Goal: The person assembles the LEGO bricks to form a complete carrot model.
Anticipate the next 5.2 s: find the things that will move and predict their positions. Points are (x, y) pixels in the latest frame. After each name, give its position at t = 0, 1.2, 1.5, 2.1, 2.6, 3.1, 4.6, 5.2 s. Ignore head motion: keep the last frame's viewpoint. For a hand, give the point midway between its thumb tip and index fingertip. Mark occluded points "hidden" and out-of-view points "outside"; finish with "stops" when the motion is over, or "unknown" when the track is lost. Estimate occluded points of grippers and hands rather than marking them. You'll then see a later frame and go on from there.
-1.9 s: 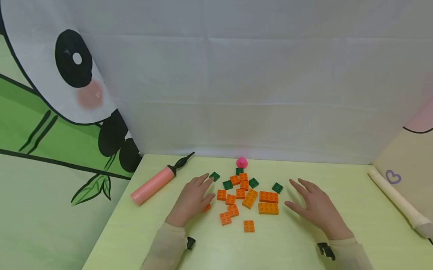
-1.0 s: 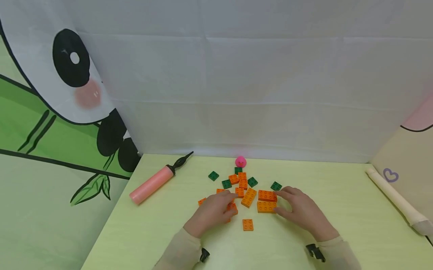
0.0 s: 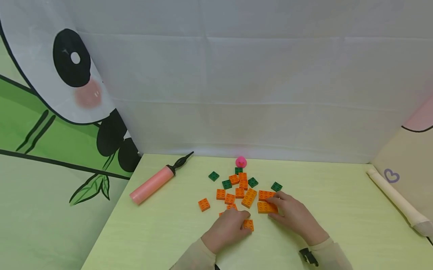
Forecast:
long yellow-orange brick: (267, 208) (266, 210) (264, 211) (258, 216) (253, 218) (251, 219) stops
right hand: (261, 208) (261, 211) (259, 212) (251, 217) (248, 219) (246, 219) (243, 220) (241, 219)

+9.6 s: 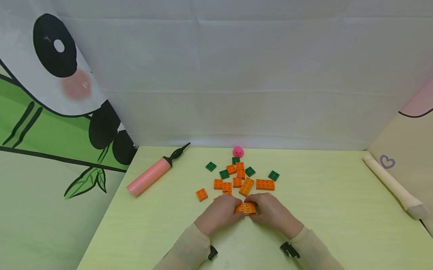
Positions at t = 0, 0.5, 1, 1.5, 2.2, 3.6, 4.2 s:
right hand: (241, 209) (239, 209) (239, 211) (240, 212) (241, 209) (264, 188) (260, 190)

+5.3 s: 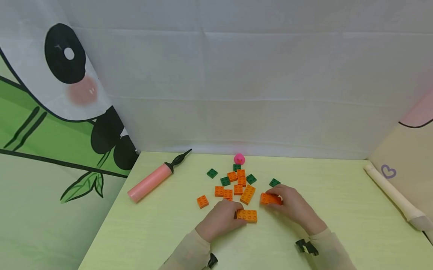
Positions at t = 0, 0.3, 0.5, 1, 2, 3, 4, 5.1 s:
long dark orange brick: (271, 200) (266, 204) (263, 208) (258, 213) stops
left hand: (239, 216) (239, 216) (239, 216) (240, 218) (240, 219) (240, 218) (239, 218) (241, 194)
right hand: (259, 200) (254, 205) (251, 208) (247, 214) (246, 215) stops

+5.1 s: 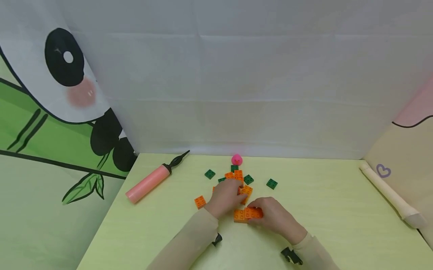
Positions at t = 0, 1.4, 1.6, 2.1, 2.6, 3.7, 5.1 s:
long yellow-orange brick: (246, 194) (242, 195) (238, 196) (231, 202) (231, 215) (240, 213) (242, 212)
left hand: (238, 194) (237, 195) (233, 196) (228, 201) (227, 214) (239, 211) (240, 211)

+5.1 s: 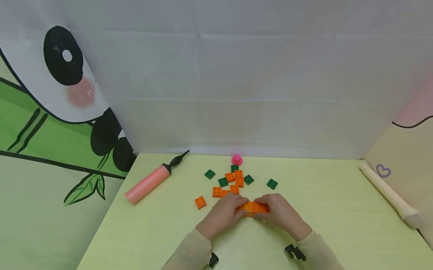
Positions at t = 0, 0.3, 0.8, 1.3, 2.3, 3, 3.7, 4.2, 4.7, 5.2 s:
small orange square brick: (200, 202) (200, 202) (200, 202) (200, 202) (204, 197) (228, 200) (235, 202) stops
left hand: (242, 206) (242, 206) (233, 201) (211, 195) (202, 198) (225, 200) (232, 202) stops

